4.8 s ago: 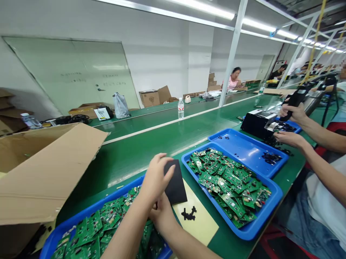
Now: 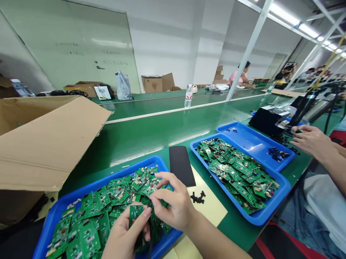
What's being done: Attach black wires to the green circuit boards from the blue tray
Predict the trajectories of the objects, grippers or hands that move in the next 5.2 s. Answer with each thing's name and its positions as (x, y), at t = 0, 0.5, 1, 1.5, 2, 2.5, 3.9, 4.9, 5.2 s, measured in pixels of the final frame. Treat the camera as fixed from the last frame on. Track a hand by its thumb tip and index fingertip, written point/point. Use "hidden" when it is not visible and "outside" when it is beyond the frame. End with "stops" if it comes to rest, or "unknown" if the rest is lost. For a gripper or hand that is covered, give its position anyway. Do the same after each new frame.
black foam strip: (152, 223) (150, 230) (155, 221) (162, 216) (154, 219) (161, 200) (159, 224) stops
green circuit board: (137, 217) (135, 221) (133, 217) (141, 224) (117, 224) (137, 213) (140, 231) (143, 231) (143, 233)
left hand: (154, 206)/(146, 221) (148, 205)/(142, 219) (144, 207)/(144, 224) (148, 210)/(154, 203) (107, 213)/(115, 203) (133, 214)/(137, 206) (143, 220)/(155, 206) (144, 215)/(157, 208) (145, 218)/(158, 206)
right hand: (156, 199)/(151, 203) (150, 203)/(149, 205) (152, 211)/(152, 219) (159, 204)/(160, 212) (139, 237)/(150, 223) (151, 210)/(159, 201) (152, 222)/(153, 231) (154, 220)/(155, 231) (154, 221)/(156, 236)

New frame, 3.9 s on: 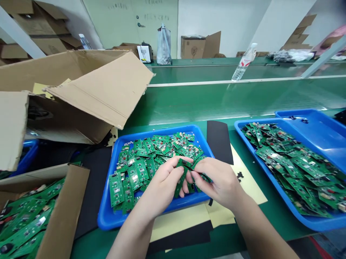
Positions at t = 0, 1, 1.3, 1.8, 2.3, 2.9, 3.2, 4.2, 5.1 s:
black foam strip: (201, 176) (202, 176) (203, 178) (203, 179) (203, 176) (207, 166) (207, 166) (200, 156) (201, 154)
green circuit board: (182, 175) (184, 176) (184, 177) (183, 176) (186, 175) (190, 175) (194, 172) (194, 163) (197, 172)
left hand: (186, 167)/(196, 161) (187, 164)/(197, 163) (187, 167)/(198, 162) (186, 165)/(194, 158) (189, 166)/(198, 161) (192, 164)/(192, 181) (193, 168)/(191, 185) (196, 172)/(198, 153) (202, 174)/(199, 160)
right hand: (194, 172)/(194, 179) (195, 171)/(195, 180) (196, 172)/(196, 184) (196, 174)/(197, 187) (196, 171)/(196, 181) (202, 163)/(200, 169) (201, 162)/(197, 164) (201, 161)/(200, 164) (202, 166)/(196, 160)

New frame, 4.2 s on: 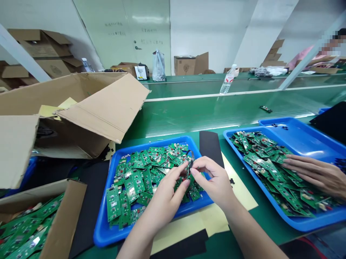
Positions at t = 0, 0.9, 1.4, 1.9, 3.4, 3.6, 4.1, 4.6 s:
black foam strip: (191, 165) (192, 163) (210, 167) (183, 180) (211, 199) (212, 199) (208, 187) (199, 180)
green circuit board: (187, 173) (189, 181) (185, 174) (172, 170) (191, 182) (192, 184) (194, 188) (192, 199)
left hand: (189, 181)/(190, 163) (193, 182)/(191, 169) (189, 180)/(184, 165) (173, 171)/(167, 155) (194, 191)/(192, 174) (195, 192)/(192, 174) (195, 193)/(198, 174) (197, 201)/(201, 202)
right hand: (193, 170)/(192, 173) (193, 174)/(187, 170) (194, 177)/(189, 178) (208, 186)/(196, 161) (194, 178)/(194, 181) (195, 178)/(194, 167) (199, 174)/(197, 174) (203, 175)/(195, 179)

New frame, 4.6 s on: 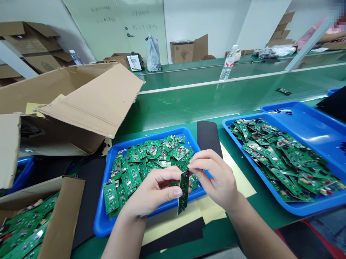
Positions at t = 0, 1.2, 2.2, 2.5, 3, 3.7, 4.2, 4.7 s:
black foam strip: (190, 173) (206, 188) (188, 168) (193, 169) (189, 170) (190, 170) (189, 166) (186, 156)
green circuit board: (183, 192) (185, 171) (183, 169) (182, 168) (179, 169) (179, 172) (174, 173) (172, 163)
left hand: (187, 194)/(193, 195) (175, 170)/(183, 163) (185, 178)/(181, 151) (183, 176)/(187, 158) (180, 171)/(183, 160) (180, 171)/(186, 167) (166, 165)/(169, 159) (162, 160)/(165, 159)
right hand: (195, 167)/(186, 172) (188, 174)/(174, 162) (185, 170)/(187, 173) (187, 169)/(185, 172) (186, 168)/(181, 168) (185, 169)/(183, 174) (180, 175)/(184, 161) (175, 167)/(180, 153)

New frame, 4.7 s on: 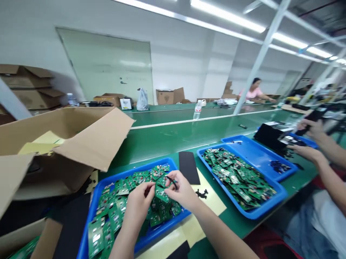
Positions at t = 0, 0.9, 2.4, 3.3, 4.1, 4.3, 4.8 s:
black foam strip: (172, 181) hidden (168, 177) (161, 185) (169, 184) (173, 179) (171, 181)
green circuit board: (162, 189) (243, 168) hidden hidden hidden hidden hidden
green circuit board: hidden hidden (160, 188) (147, 191) (151, 193) (150, 193) (152, 190)
left hand: (154, 186)/(156, 187) (131, 184)/(125, 183) (162, 193)/(164, 183) (156, 185)/(155, 186) (162, 189)/(158, 191) (161, 188)/(157, 188) (163, 186)/(161, 186)
right hand: (165, 191)/(168, 179) (245, 159)/(250, 157) (162, 181)/(167, 175) (160, 191)/(156, 185) (167, 185)/(161, 184) (169, 181)/(164, 178) (166, 182)/(167, 185)

